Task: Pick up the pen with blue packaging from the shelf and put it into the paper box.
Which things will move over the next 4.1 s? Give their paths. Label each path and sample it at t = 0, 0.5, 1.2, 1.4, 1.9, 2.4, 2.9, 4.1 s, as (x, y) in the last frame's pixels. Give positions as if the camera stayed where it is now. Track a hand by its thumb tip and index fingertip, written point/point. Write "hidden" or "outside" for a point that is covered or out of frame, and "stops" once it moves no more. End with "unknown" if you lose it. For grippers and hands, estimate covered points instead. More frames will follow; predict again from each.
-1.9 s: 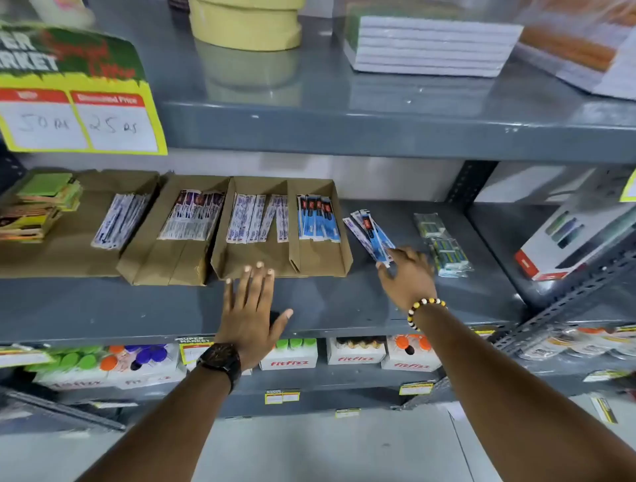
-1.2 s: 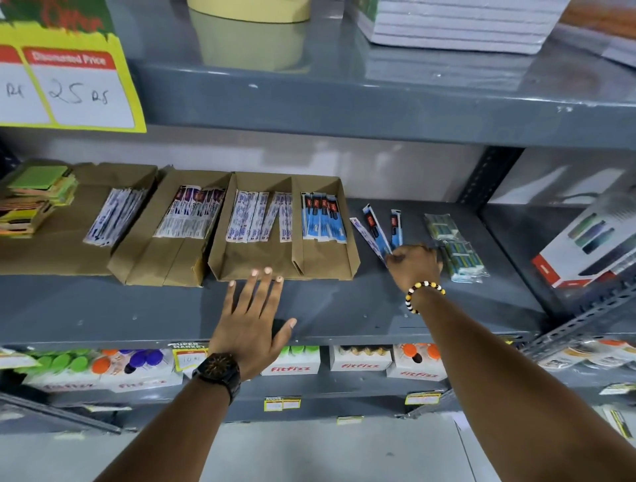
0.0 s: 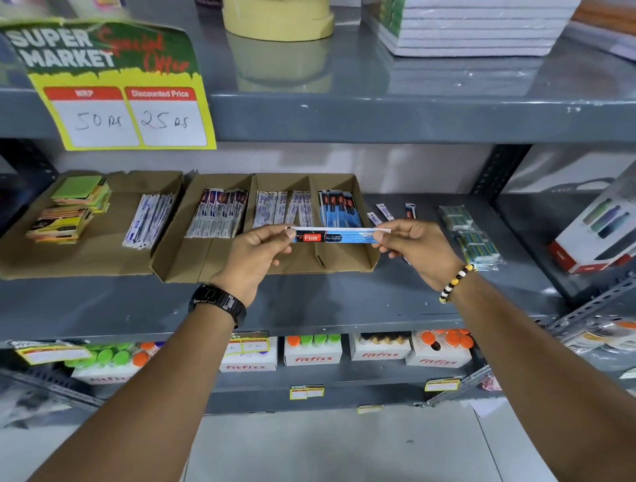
blue packaged pen: (338, 236) (343, 251) (332, 215) stops
blue packaged pen: (410, 212) (410, 212) (410, 212) (410, 212) (410, 212) (409, 220) (411, 217) (353, 249)
left hand: (293, 232)/(291, 227) (299, 234)/(298, 226) (310, 288)/(295, 254) (312, 290)/(295, 257) (313, 291)/(298, 258) (312, 290)/(297, 257) (310, 286)/(289, 253) (296, 244)/(300, 243)
right hand: (376, 234)/(373, 230) (377, 260)/(375, 256) (339, 239)/(339, 236) (337, 245)/(339, 240) (423, 237)/(414, 232) (407, 240)/(422, 252) (426, 232)/(431, 232) (394, 253)/(390, 247)

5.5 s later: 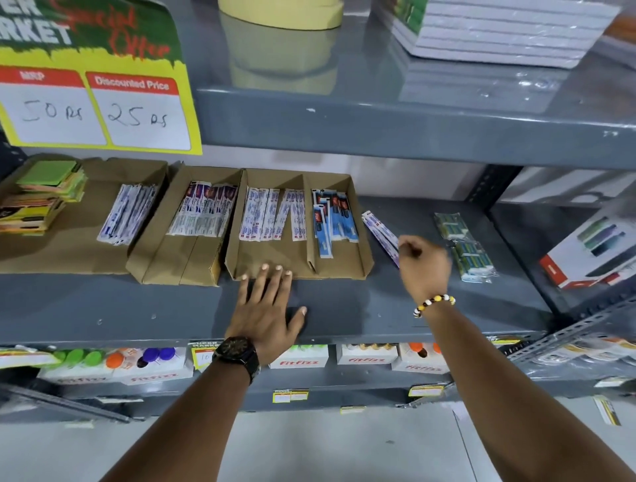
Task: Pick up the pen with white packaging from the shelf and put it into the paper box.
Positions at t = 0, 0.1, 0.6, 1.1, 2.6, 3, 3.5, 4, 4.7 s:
white packaged pen: (381, 238) (381, 238) (385, 242) (384, 222) (312, 298) (275, 230) (261, 224) (269, 225) (269, 225)
left hand: (302, 307)/(286, 274) (302, 308)/(286, 273) (301, 307)/(286, 273) (296, 286)/(281, 261) (256, 258)/(258, 246) (278, 325)/(263, 290) (280, 333)/(266, 291) (284, 317)/(270, 281) (287, 306)/(267, 272)
right hand: (407, 249)/(397, 250) (422, 252)/(412, 254) (400, 266)/(401, 269) (422, 243)/(419, 239) (367, 308)/(364, 300) (298, 254)/(301, 254) (272, 242)/(274, 238) (390, 232)/(382, 230) (401, 259)/(402, 262)

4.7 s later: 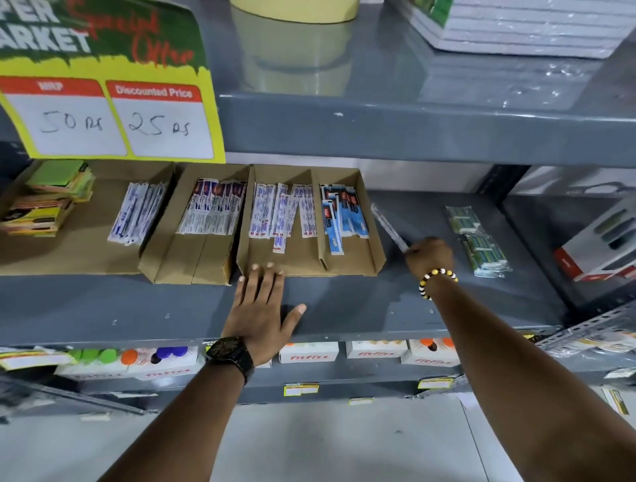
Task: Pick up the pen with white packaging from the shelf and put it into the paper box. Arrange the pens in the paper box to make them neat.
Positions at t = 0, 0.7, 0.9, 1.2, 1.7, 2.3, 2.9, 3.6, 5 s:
blue packaged pen: (331, 229) (331, 229) (331, 229) (331, 229) (331, 229) (331, 229) (331, 229) (331, 229) (331, 208)
white packaged pen: (391, 230) (362, 231) (361, 242) (356, 255) (348, 264) (296, 230) (275, 232) stops
left hand: (300, 304)/(279, 270) (301, 226)/(302, 218) (303, 241)/(300, 231) (300, 257)/(301, 252) (283, 257)/(287, 248) (286, 312)/(272, 285) (286, 312)/(275, 282) (328, 274)/(324, 246) (344, 253)/(339, 233)
right hand: (413, 254)/(413, 257) (412, 233)/(411, 228) (414, 241)/(412, 236) (411, 254)/(406, 250) (396, 271)/(393, 268) (312, 250)/(312, 248) (294, 262)/(278, 250) (374, 258)/(362, 246) (365, 244)/(368, 247)

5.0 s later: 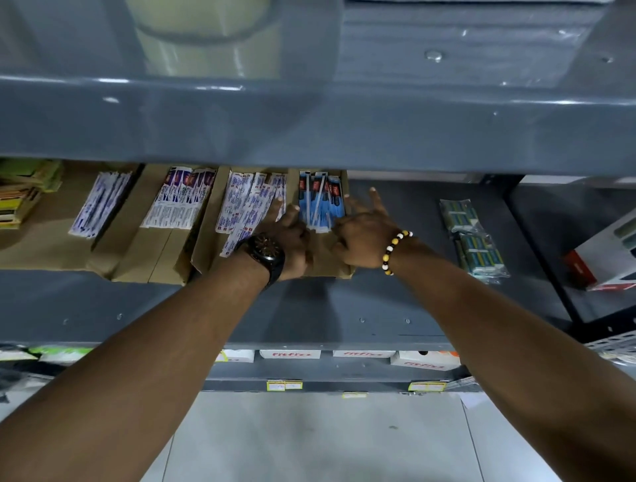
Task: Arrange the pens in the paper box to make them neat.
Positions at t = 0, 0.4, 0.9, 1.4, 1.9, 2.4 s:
white packaged pen: (241, 228) (241, 228) (241, 228) (241, 228) (236, 217) (244, 207)
left hand: (313, 252)/(313, 229) (311, 253)/(309, 230) (310, 251)/(308, 220) (224, 258)/(227, 223) (226, 264)/(229, 254) (238, 249)/(245, 240)
right hand: (336, 244)/(344, 245) (340, 247)/(345, 243) (337, 245)/(337, 232) (277, 242)/(283, 200) (244, 257)/(241, 245) (246, 253)/(249, 238)

